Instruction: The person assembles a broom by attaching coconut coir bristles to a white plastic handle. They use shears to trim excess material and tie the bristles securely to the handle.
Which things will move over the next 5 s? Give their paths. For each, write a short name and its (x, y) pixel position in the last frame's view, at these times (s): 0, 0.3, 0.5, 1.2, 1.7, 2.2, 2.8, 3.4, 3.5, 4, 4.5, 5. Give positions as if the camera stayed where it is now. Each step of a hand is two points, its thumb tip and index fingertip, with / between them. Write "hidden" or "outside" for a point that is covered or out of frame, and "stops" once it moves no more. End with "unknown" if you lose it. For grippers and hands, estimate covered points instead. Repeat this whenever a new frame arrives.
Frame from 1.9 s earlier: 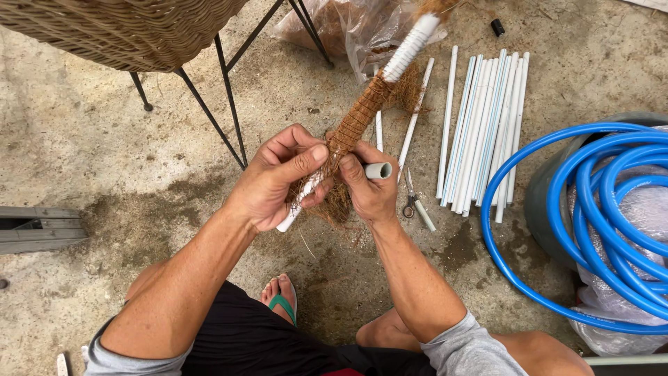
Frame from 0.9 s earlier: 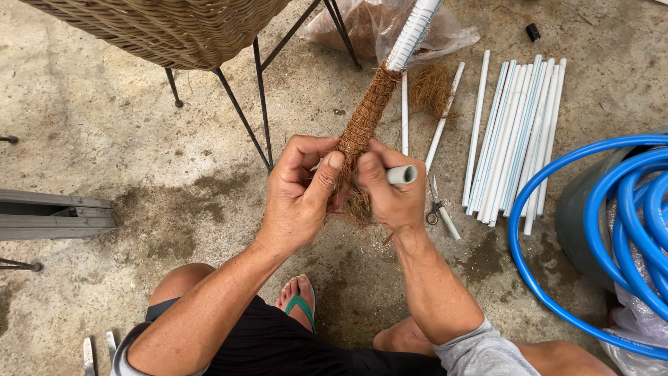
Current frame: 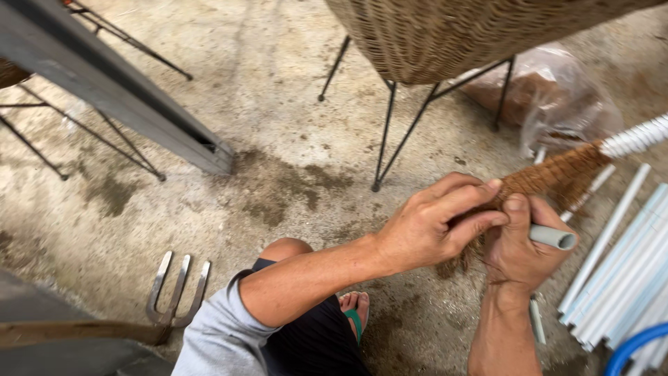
coir-wrapped white plastic pole: (635, 138) (600, 166) (562, 173) (492, 185) (458, 187) (582, 178) (571, 149) (555, 184) (546, 198) (504, 308) (495, 310) (457, 319)
short grey plastic tube: (551, 237) (549, 228) (534, 218) (503, 210) (496, 215) (490, 221) (491, 250) (427, 275) (423, 284) (472, 241) (457, 229) (470, 245)
left hand: (496, 222)/(497, 188) (484, 221)/(491, 198) (476, 217)/(479, 202) (458, 227)/(455, 202) (452, 210)/(458, 191) (449, 214)/(455, 190) (440, 201)/(437, 179) (424, 208)/(418, 201) (420, 211)/(419, 205) (414, 251)/(418, 255) (408, 258)/(406, 262) (371, 258)/(367, 248)
right hand: (516, 198)/(507, 204) (508, 197)/(509, 197) (500, 199)/(497, 186) (480, 194)/(478, 190) (479, 187)/(468, 182) (467, 203)/(472, 194) (461, 232)/(466, 242) (417, 269)/(439, 266) (429, 283)/(440, 275) (448, 250)/(471, 251) (435, 250)/(459, 249) (449, 260)/(463, 263)

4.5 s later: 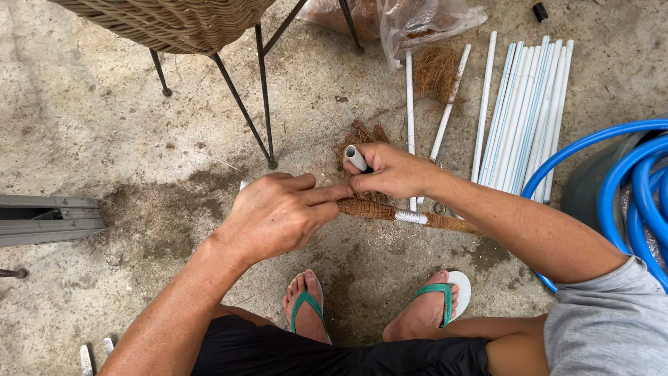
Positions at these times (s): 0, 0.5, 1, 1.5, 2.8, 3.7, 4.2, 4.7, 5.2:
coir-wrapped white plastic pole: (411, 217) (389, 241) (392, 44) (409, 60) (456, 205) (397, 248) (424, 152) (446, 56) (457, 150)
short grey plastic tube: (356, 159) (373, 168) (377, 161) (387, 225) (414, 155) (357, 190) (358, 182) (392, 181) (388, 197)
left hand: (318, 213)/(317, 218) (287, 231)/(276, 224) (313, 158)/(309, 148) (325, 146)/(316, 144) (355, 216)/(353, 215) (291, 223)/(282, 215) (310, 183)/(303, 178) (351, 146)/(342, 138) (357, 166)/(364, 176)
right hand: (346, 189)/(366, 177) (361, 192)/(375, 188) (360, 176)/(368, 177) (371, 225)/(386, 217) (389, 165)/(413, 156) (353, 203)/(353, 205) (347, 184)/(346, 193) (377, 191)/(380, 185) (380, 181)/(388, 182)

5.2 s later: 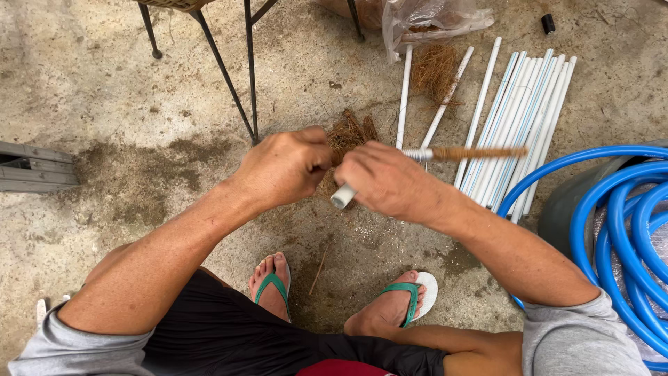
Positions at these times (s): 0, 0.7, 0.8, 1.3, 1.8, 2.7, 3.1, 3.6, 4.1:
coir-wrapped white plastic pole: (417, 155) (412, 214) (412, 221) (371, 244) (340, 226) (393, 33) (408, 68) (420, 139) (420, 203)
short grey plastic tube: (343, 195) (359, 158) (357, 162) (338, 169) (321, 166) (364, 152) (338, 191) (340, 201) (370, 148)
left hand: (317, 161)/(323, 171) (317, 202)/(316, 194) (316, 205)/(324, 191) (279, 208)/(285, 200) (244, 191)/(257, 177) (303, 126)/(307, 104) (315, 140)/(314, 128) (320, 150)/(323, 153) (326, 184)/(335, 183)
right hand: (339, 179)/(344, 181) (338, 179)/(352, 175) (337, 183)/(351, 177) (320, 187)/(339, 189) (307, 179)/(315, 186) (342, 156)/(352, 157) (327, 187)/(338, 190) (335, 186)/(345, 190) (352, 167)/(371, 167)

